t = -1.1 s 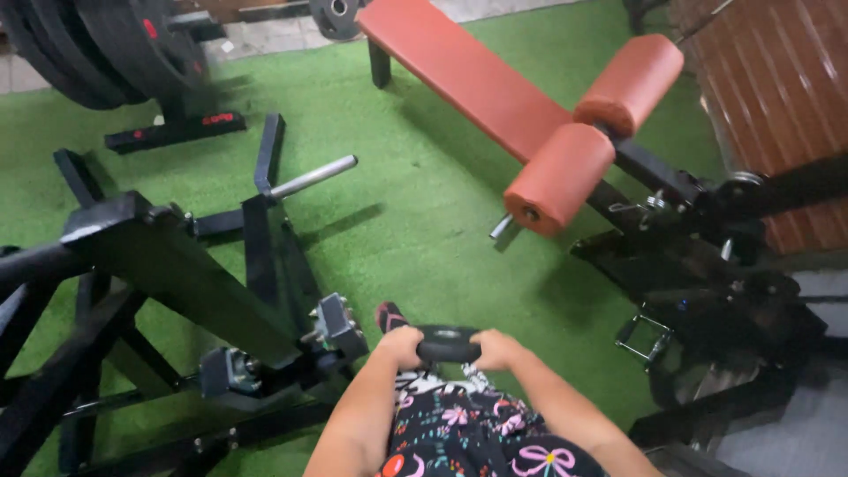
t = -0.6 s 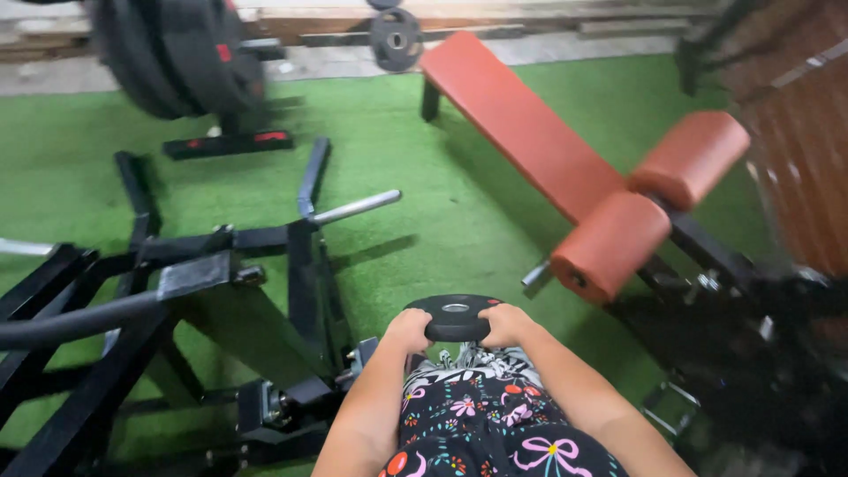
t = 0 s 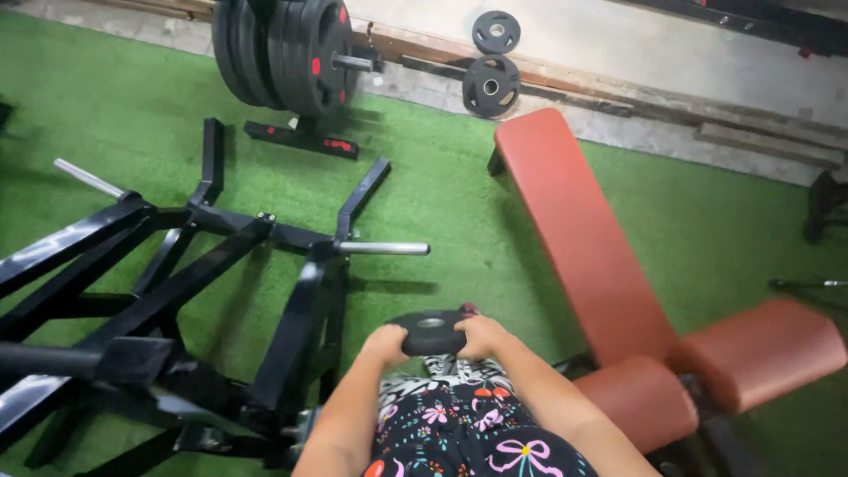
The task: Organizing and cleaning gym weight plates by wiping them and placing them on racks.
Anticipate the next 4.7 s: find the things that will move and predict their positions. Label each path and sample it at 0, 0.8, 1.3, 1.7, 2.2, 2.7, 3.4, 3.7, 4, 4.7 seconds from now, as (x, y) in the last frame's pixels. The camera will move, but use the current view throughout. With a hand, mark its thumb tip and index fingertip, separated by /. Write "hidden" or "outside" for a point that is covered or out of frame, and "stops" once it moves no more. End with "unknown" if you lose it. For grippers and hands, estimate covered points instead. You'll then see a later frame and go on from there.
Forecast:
black weight plate: (431, 331) (405, 324) (393, 313) (381, 295) (416, 280) (377, 234) outside outside outside outside
left hand: (407, 360)/(403, 347) (379, 343)/(376, 332) (369, 335)/(365, 322) (358, 327)/(353, 312) (388, 313)/(377, 298) (375, 287)/(325, 277) outside outside outside unknown
right hand: (462, 358)/(459, 336) (427, 350)/(427, 331) (418, 338)/(417, 311) (411, 316)/(406, 297) (449, 307)/(447, 263) (406, 245)/(409, 192) outside outside outside outside

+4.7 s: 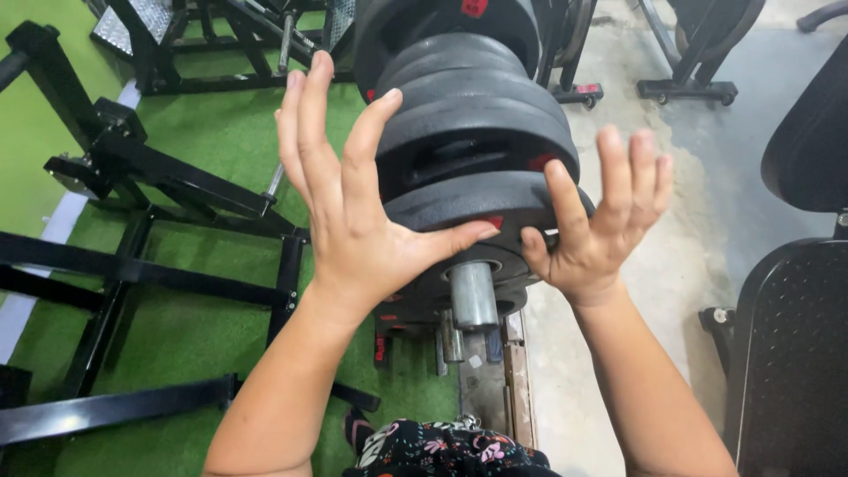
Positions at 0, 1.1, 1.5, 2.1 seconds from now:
black weight plate: (473, 249) (447, 138) (441, 100) (463, 141)
left hand: (498, 221)/(387, 94) (450, 96)/(397, 6) (442, 50)/outside (465, 94)/(419, 10)
right hand: (524, 226)/(553, 160) (502, 92)/(520, 32) (502, 50)/(518, 4) (485, 162)/(527, 115)

